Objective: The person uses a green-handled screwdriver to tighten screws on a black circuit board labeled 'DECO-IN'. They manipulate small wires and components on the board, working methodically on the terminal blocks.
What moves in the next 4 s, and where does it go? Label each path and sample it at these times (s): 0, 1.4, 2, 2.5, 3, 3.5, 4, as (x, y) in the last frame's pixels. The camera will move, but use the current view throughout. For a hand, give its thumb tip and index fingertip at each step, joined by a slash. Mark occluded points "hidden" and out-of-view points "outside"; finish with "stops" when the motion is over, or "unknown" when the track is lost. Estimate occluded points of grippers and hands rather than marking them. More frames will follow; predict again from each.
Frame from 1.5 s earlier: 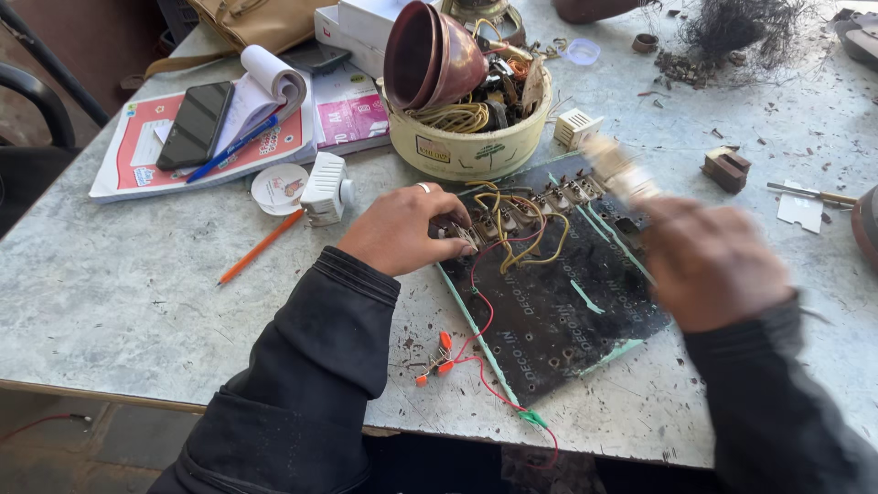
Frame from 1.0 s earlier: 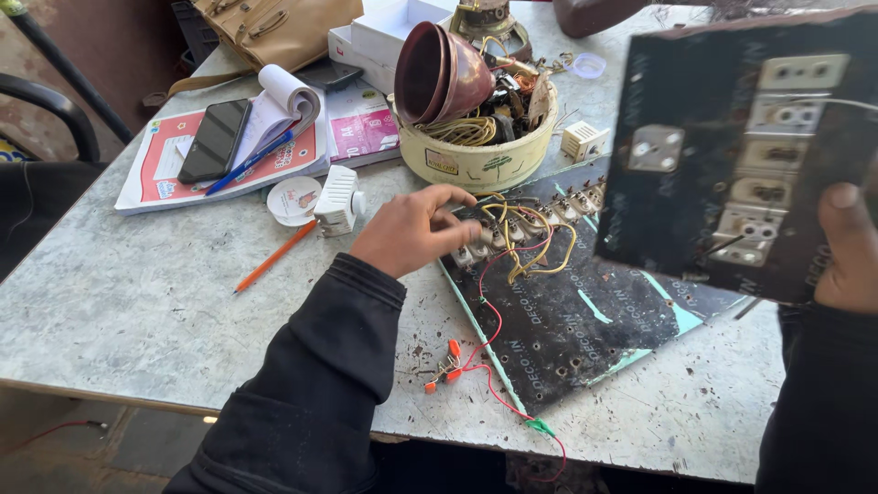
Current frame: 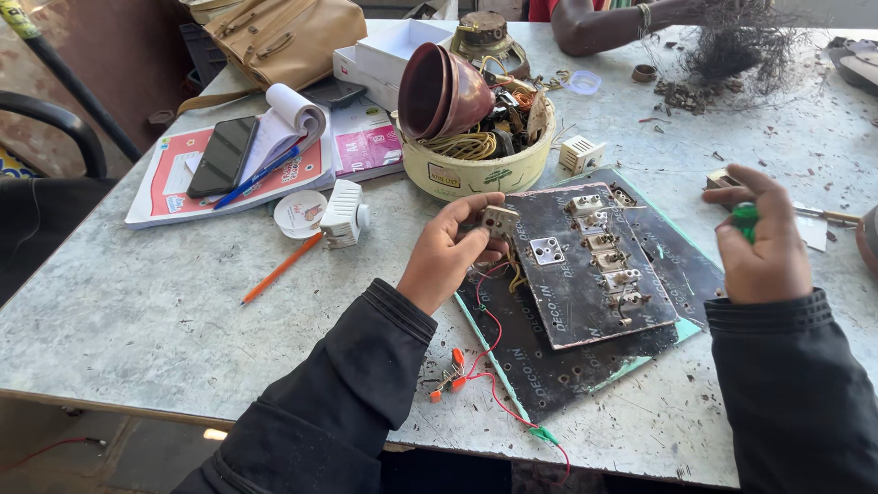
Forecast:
small black DECO-IN switchboard: (590, 265) (608, 272) (601, 307) (587, 305) (562, 360) (543, 357) (540, 342)
green-handled screwdriver: (745, 222) (746, 235) (791, 249) (784, 244) (685, 265) (671, 298) (670, 333)
small beige switch module: (501, 220) (518, 129) stops
left hand: (485, 233)/(501, 201) (591, 222)/(567, 167) (602, 240)/(597, 215) (592, 219)/(584, 204) (551, 269)/(547, 255) (550, 280)/(540, 265) (554, 273)/(548, 256)
right hand: (727, 230)/(730, 175) (758, 199)/(815, 150) (869, 199)/outside (846, 222)/(876, 175) (734, 242)/(761, 230) (754, 291)/(746, 274) (757, 336)/(737, 347)

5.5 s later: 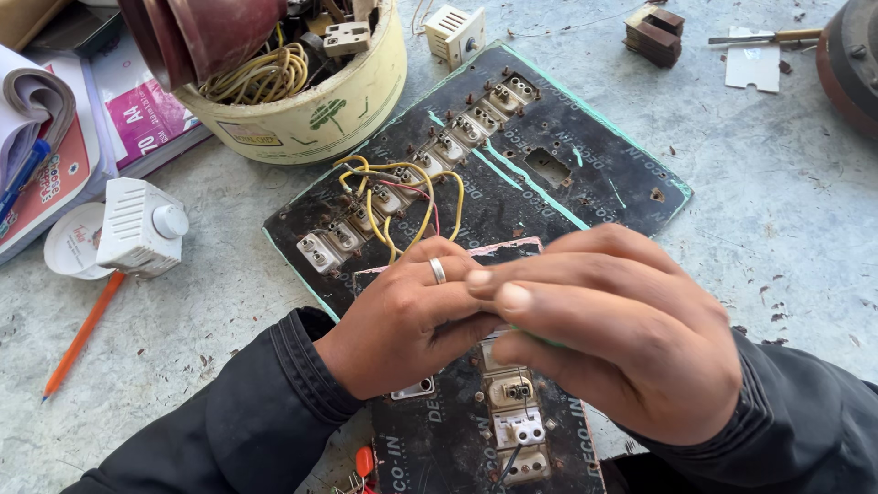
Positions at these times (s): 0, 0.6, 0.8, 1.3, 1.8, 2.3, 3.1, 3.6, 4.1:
green-handled screwdriver: hidden (518, 302) (538, 303) (564, 337) (541, 319) (516, 260) (532, 310) (528, 301) (524, 284)
right hand: (502, 358)/(511, 287) (501, 348)/(476, 278) (502, 330)/(514, 246) (505, 361)/(538, 283) (512, 350)/(496, 279) (508, 307)/(504, 213) (513, 344)/(519, 279) (529, 325)/(522, 257) (507, 347)/(508, 288)

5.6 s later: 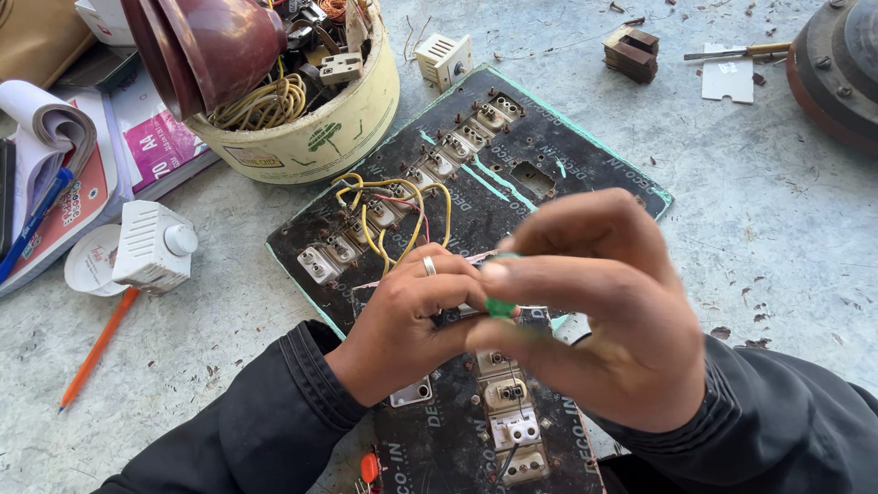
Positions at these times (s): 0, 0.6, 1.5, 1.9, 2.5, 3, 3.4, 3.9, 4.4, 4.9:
small black DECO-IN switchboard: (475, 395) (469, 396) (455, 402) stops
green-handled screwdriver: (501, 302) (501, 294) (492, 289) (499, 300) (483, 292) (489, 291) (488, 290) (506, 284) (505, 294) (515, 298)
left hand: (495, 332)/(484, 309) (499, 333)/(489, 313) (501, 339)/(498, 314) (498, 344)/(499, 318) (501, 341)/(494, 322) (502, 342)/(496, 325) (496, 342)/(495, 323) (494, 341)/(492, 319) (495, 341)/(491, 313) (494, 340)/(490, 311)
right hand: (487, 339)/(496, 265) (485, 332)/(505, 253) (522, 306)/(527, 238) (538, 302)/(527, 243) (507, 316)/(511, 241) (503, 315)/(512, 237) (501, 317)/(510, 233) (495, 321)/(502, 216) (492, 331)/(498, 232) (498, 331)/(519, 243)

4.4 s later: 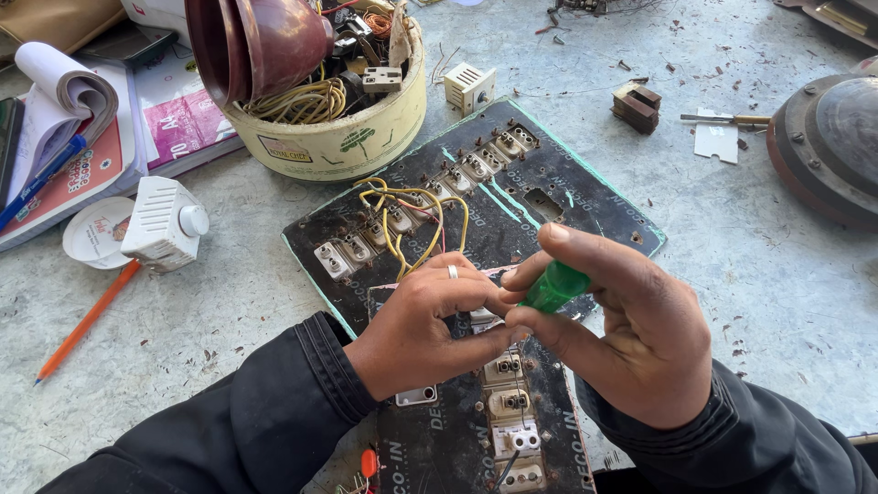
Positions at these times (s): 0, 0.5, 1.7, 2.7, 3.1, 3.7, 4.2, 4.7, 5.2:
small black DECO-IN switchboard: (479, 398) (478, 397) (475, 396) (466, 398) (465, 394) (465, 399) (463, 396) stops
green-handled screwdriver: (551, 290) (564, 292) (536, 290) (519, 306) (532, 304) (522, 283) (530, 289) (523, 301) (482, 314)
left hand: (517, 341)/(516, 315) (518, 339)/(518, 311) (501, 340)/(497, 316) (501, 347)/(494, 312) (501, 345)/(497, 319) (504, 343)/(491, 323) (509, 345)/(508, 308) (508, 344)/(510, 316) (502, 336)/(495, 317)
right hand: (529, 326)/(558, 230) (537, 325)/(582, 240) (526, 324)/(554, 241) (517, 331)/(522, 256) (542, 318)/(548, 265) (531, 304)/(548, 213) (530, 309)/(546, 238) (537, 319)/(511, 267) (525, 283)/(533, 292)

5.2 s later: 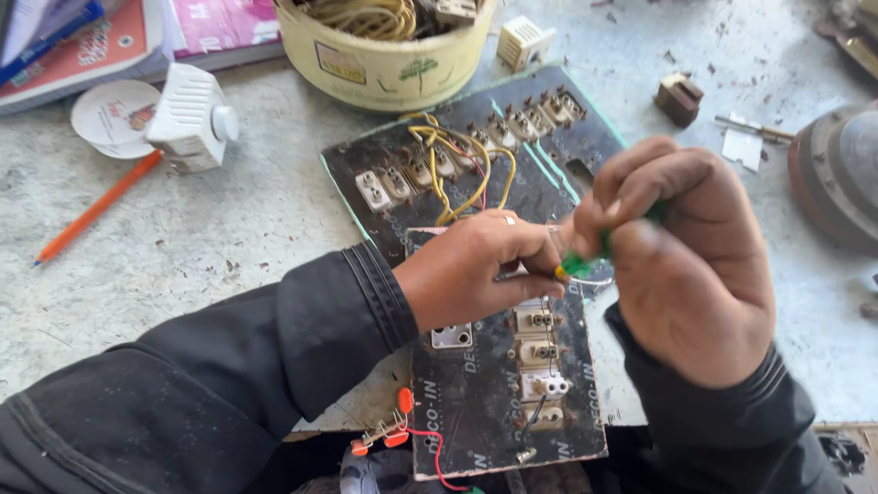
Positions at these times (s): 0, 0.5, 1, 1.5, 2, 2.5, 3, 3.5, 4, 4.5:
small black DECO-IN switchboard: (506, 347) (503, 351) (533, 360) (549, 350) (528, 344) (522, 340) stops
green-handled screwdriver: (582, 263) (580, 238) (596, 261) (655, 230) (615, 251) (620, 254) (615, 271) (613, 271) (620, 265) (611, 263)
left hand: (555, 298)/(551, 279) (550, 302)/(543, 276) (549, 301)/(553, 273) (564, 292)/(565, 274) (567, 302)/(553, 279) (564, 300)/(565, 280) (568, 304)/(582, 282) (564, 307)/(572, 284) (563, 300)/(571, 280) (568, 303)/(561, 285)
right hand: (644, 236)/(640, 249) (621, 164)/(572, 220) (580, 305)/(630, 262) (672, 275)/(655, 202) (611, 260)/(653, 231) (663, 274)/(637, 209) (659, 294)/(644, 271) (676, 295)/(650, 252) (653, 289)/(662, 236) (645, 290)/(635, 234)

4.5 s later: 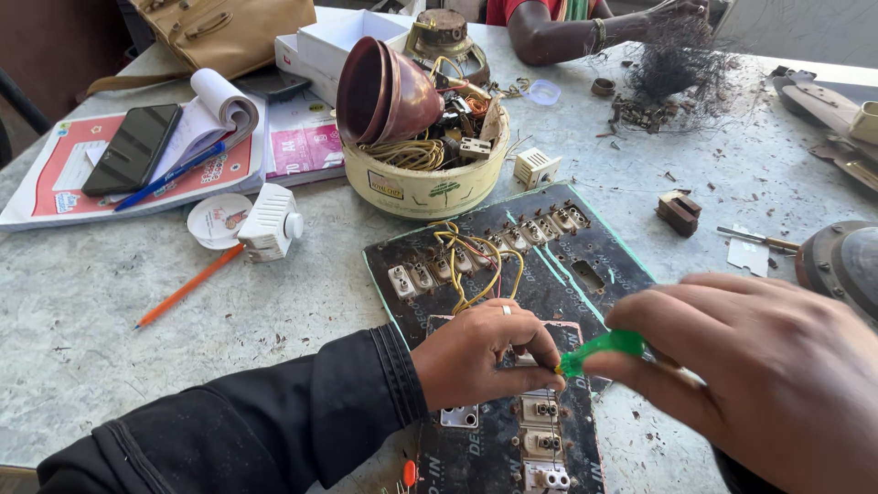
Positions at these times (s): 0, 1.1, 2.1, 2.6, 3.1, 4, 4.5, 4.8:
green-handled screwdriver: (590, 355) (585, 367) (582, 341) (579, 356) (568, 354) (585, 330) (572, 347) (581, 339)
right hand: (618, 382)/(612, 330) (623, 395)/(598, 339) (640, 372)/(594, 350) (613, 380)/(583, 343) (605, 381)/(567, 331) (591, 346)/(609, 294) (605, 372)/(576, 336) (601, 361)/(590, 309)

